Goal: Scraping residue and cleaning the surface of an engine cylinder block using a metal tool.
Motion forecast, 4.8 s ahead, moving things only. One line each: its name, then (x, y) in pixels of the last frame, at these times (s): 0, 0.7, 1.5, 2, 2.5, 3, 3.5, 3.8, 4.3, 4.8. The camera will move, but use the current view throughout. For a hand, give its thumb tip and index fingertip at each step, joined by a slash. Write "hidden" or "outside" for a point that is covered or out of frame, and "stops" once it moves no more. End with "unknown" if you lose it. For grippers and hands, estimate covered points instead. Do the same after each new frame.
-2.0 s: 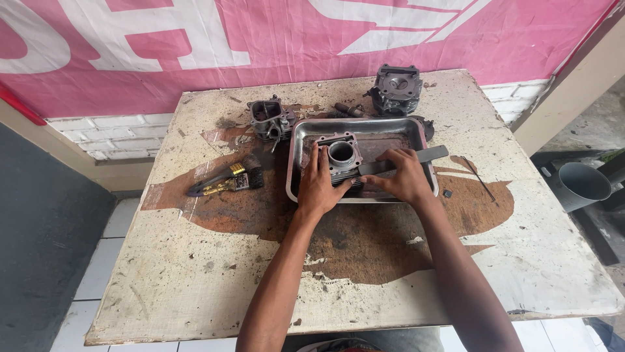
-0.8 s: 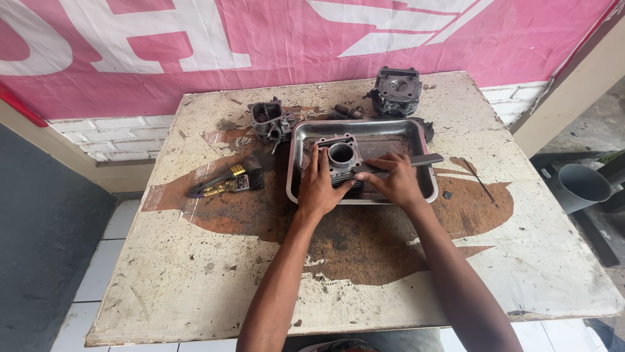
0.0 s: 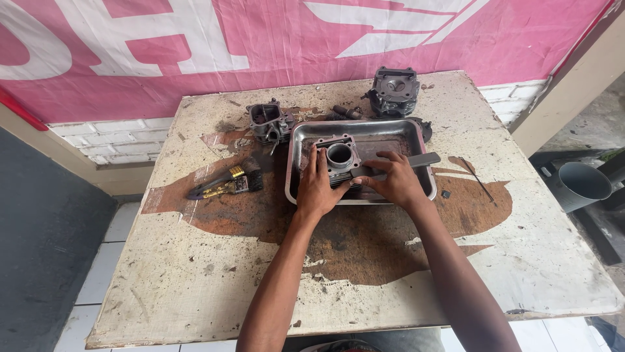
flat metal scraper blade: (394, 165) (390, 163) (409, 157) (395, 159) (397, 156) (397, 161) (398, 164) (398, 161) (394, 164) (390, 165)
right hand: (357, 180)/(364, 164) (358, 178)/(359, 161) (368, 175)/(376, 157) (360, 179)/(366, 159) (359, 178)/(365, 157) (356, 178)/(365, 161) (358, 178)/(367, 161) (357, 177)/(367, 159) (352, 182)/(363, 162) (349, 184)/(360, 164)

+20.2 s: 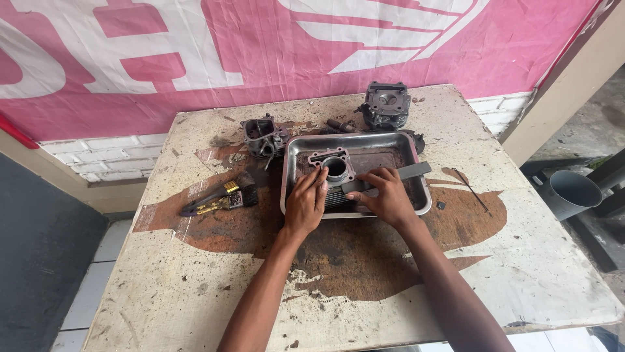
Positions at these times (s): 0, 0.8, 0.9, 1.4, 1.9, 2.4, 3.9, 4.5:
left hand: (323, 184)/(327, 166) (308, 181)/(324, 180) (307, 182)/(322, 179) (319, 181)/(324, 186) (313, 186)/(323, 180) (315, 192)/(325, 179) stops

